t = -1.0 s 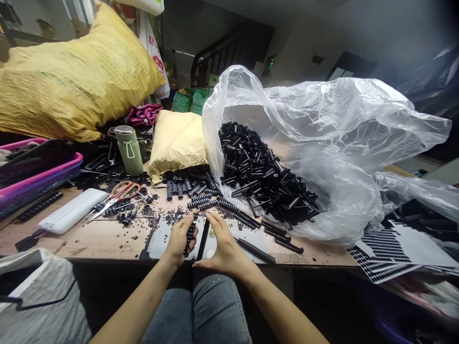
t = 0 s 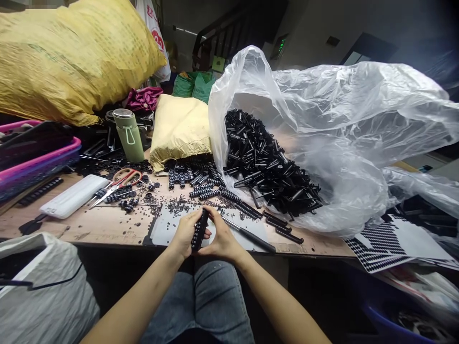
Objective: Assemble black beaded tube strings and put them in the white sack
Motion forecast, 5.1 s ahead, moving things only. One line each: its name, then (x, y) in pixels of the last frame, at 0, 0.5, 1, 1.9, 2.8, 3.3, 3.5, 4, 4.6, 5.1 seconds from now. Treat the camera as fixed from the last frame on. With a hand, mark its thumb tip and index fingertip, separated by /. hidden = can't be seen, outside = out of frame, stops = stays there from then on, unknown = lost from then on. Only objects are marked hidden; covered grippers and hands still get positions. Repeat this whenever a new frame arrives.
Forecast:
small hammer with yellow-green head and black handle: (244, 233) (233, 226) (226, 223) (234, 226) (248, 235) stops
black beaded strip: (196, 232) (199, 225) (202, 223) hidden hidden hidden hidden hidden hidden hidden
black beaded strip: hidden hidden hidden hidden (198, 207) (199, 218) (200, 220) (183, 218) (193, 228) (198, 232)
black plastic tube: hidden hidden hidden hidden (213, 201) (214, 218) (211, 224) (219, 226) (206, 232) (204, 231)
left hand: (204, 210)/(207, 212) (192, 228)/(205, 221) (205, 234)/(206, 219) (144, 186)/(133, 177) (212, 197)/(207, 199) (206, 202)/(209, 198) (205, 202)/(208, 197) (186, 222)/(186, 215) (200, 207)/(203, 206) (208, 210)/(211, 216)
right hand: (197, 253)/(206, 207) (232, 231)/(235, 225) (231, 234)/(228, 242) (237, 229)/(241, 234) (218, 198)/(215, 201) (207, 245)/(219, 195) (205, 253)/(217, 200) (211, 249)/(225, 206) (199, 262)/(211, 209) (197, 252)/(209, 209)

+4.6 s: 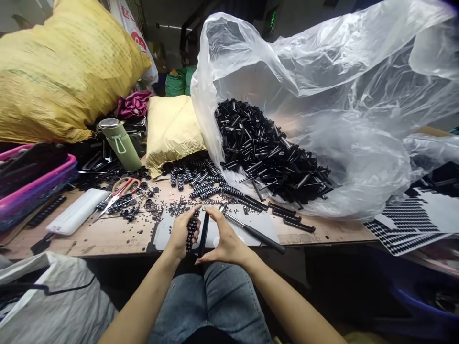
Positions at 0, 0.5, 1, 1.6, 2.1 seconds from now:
small hammer with yellow-green head and black handle: (250, 229) (250, 229) (244, 225) (204, 237) (229, 220)
black beaded strip: (191, 230) (198, 234) (205, 226) (192, 231) hidden
black plastic tube: (204, 234) (204, 232) (209, 224) (192, 230) hidden
left hand: (196, 209)/(201, 206) (206, 210)/(210, 216) (199, 231)/(209, 222) (218, 239)/(214, 218) (89, 254)/(99, 221)
right hand: (199, 266)/(206, 209) (199, 255)/(206, 209) (243, 225)/(246, 227) (216, 242)/(216, 249) (238, 222)/(242, 230)

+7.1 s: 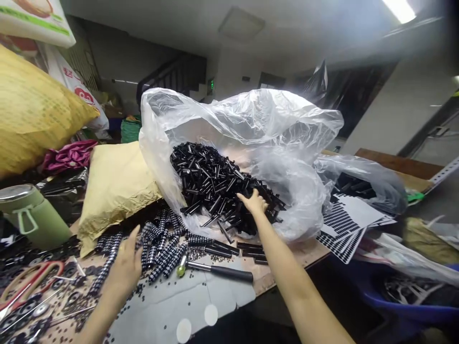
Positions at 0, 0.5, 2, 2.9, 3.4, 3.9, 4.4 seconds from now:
small hammer with yellow-green head and black handle: (214, 269) (214, 269) (214, 269) (214, 269) (214, 269) (205, 270) (187, 318)
black beaded strip: hidden hidden (141, 301) outside (137, 339) (158, 312) (158, 313)
black plastic tube: hidden hidden (157, 317) (149, 331) (140, 330) (162, 307) (162, 308)
left hand: (139, 244)/(137, 225) (131, 306)/(154, 279) (157, 293)/(153, 301) (147, 295)/(157, 295) (137, 300)/(153, 297) (150, 329)/(164, 302) (147, 330)/(165, 304)
right hand: (241, 191)/(254, 191) (193, 225)/(194, 209) outside/(152, 280) outside/(149, 292) outside/(143, 293) (192, 287)/(196, 267) (199, 319)/(205, 327)

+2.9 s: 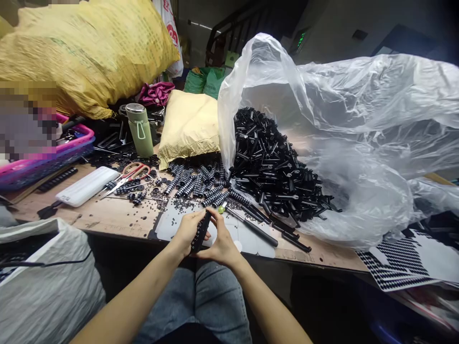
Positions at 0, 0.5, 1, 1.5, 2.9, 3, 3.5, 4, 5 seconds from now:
small hammer with yellow-green head and black handle: (247, 224) (247, 224) (241, 219) (227, 238) (247, 230) (246, 232) (257, 235) stops
black beaded strip: (198, 234) (191, 231) (203, 226) (204, 226) hidden hidden hidden hidden hidden
black plastic tube: (204, 230) (193, 228) (207, 224) (207, 225) hidden hidden hidden hidden hidden
black beaded strip: hidden hidden hidden hidden hidden hidden hidden (208, 213) (200, 222)
black plastic tube: hidden hidden hidden hidden hidden hidden hidden (220, 200) (222, 234)
left hand: (207, 210)/(209, 214) (194, 212)/(203, 215) (198, 232)/(208, 223) (197, 231)/(209, 224) (100, 203)/(106, 191) (159, 186)/(159, 180) (181, 180)/(179, 173) (214, 211)/(217, 211) (205, 202)/(209, 198)
right hand: (194, 256)/(208, 209) (188, 245)/(199, 209) (228, 225)/(233, 214) (234, 244)/(234, 251) (249, 232)/(251, 234) (249, 229)/(250, 229) (240, 171)/(237, 173) (227, 193)/(216, 214) (212, 256)/(229, 214)

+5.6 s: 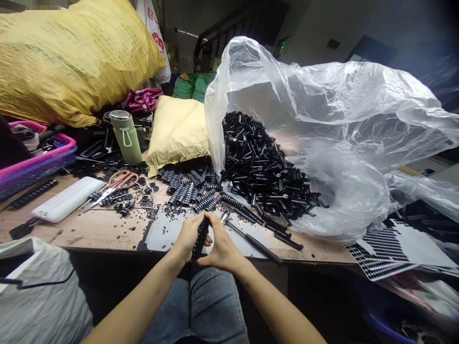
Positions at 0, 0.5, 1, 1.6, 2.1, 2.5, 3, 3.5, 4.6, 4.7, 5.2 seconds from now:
small hammer with yellow-green head and black handle: (250, 238) (243, 235) (230, 228) (232, 228) (245, 237) (245, 237) (245, 237) (245, 237) (225, 225) (199, 237) (233, 230)
black beaded strip: (198, 239) (206, 229) (208, 228) hidden hidden hidden hidden hidden hidden hidden hidden
black plastic tube: (203, 235) (210, 228) (211, 227) hidden hidden hidden hidden hidden hidden hidden hidden
black beaded strip: hidden hidden hidden hidden hidden (193, 209) (192, 225) (194, 234) (187, 233) (187, 233) hidden
black plastic tube: hidden hidden hidden hidden hidden (222, 210) (207, 225) (200, 230) (187, 232) (187, 232) hidden
left hand: (206, 213)/(210, 219) (197, 235)/(210, 227) (209, 238)/(213, 224) (105, 236)/(120, 212) (176, 199)/(176, 200) (201, 208)/(201, 206) (199, 207)/(204, 207) (202, 209)/(206, 217) (210, 243)/(209, 224) (211, 245)/(211, 225) (29, 243)/(22, 214)
right hand: (198, 261)/(205, 213) (237, 235)/(241, 226) (235, 239)/(233, 249) (239, 229)/(240, 238) (249, 217)/(245, 217) (224, 213)/(221, 217) (201, 254)/(211, 201) (194, 257)/(204, 208) (229, 236)/(225, 244) (211, 245)/(209, 250) (240, 229)/(241, 236)

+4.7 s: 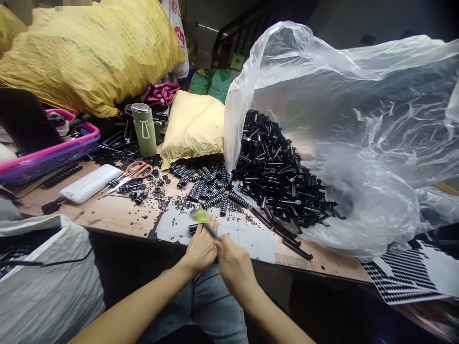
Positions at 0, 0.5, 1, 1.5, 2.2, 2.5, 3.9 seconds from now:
small hammer with yellow-green head and black handle: (213, 234) (245, 231) (266, 239) stops
black beaded strip: hidden hidden hidden (198, 203) (201, 213) (203, 226) (213, 221)
black plastic tube: hidden hidden hidden (236, 190) (223, 218) (214, 228) (217, 220)
left hand: (218, 242)/(219, 223) (61, 220)/(57, 193) (200, 171)/(199, 169) (205, 185)/(206, 184) (208, 211)/(210, 210) (209, 208)/(211, 202) (208, 227)/(218, 218)
right hand: (220, 243)/(217, 248) (250, 231)/(249, 237) (254, 205)/(250, 202) (240, 183)/(235, 186) (213, 232)/(229, 201) (208, 250)/(220, 207) (215, 239)/(225, 213)

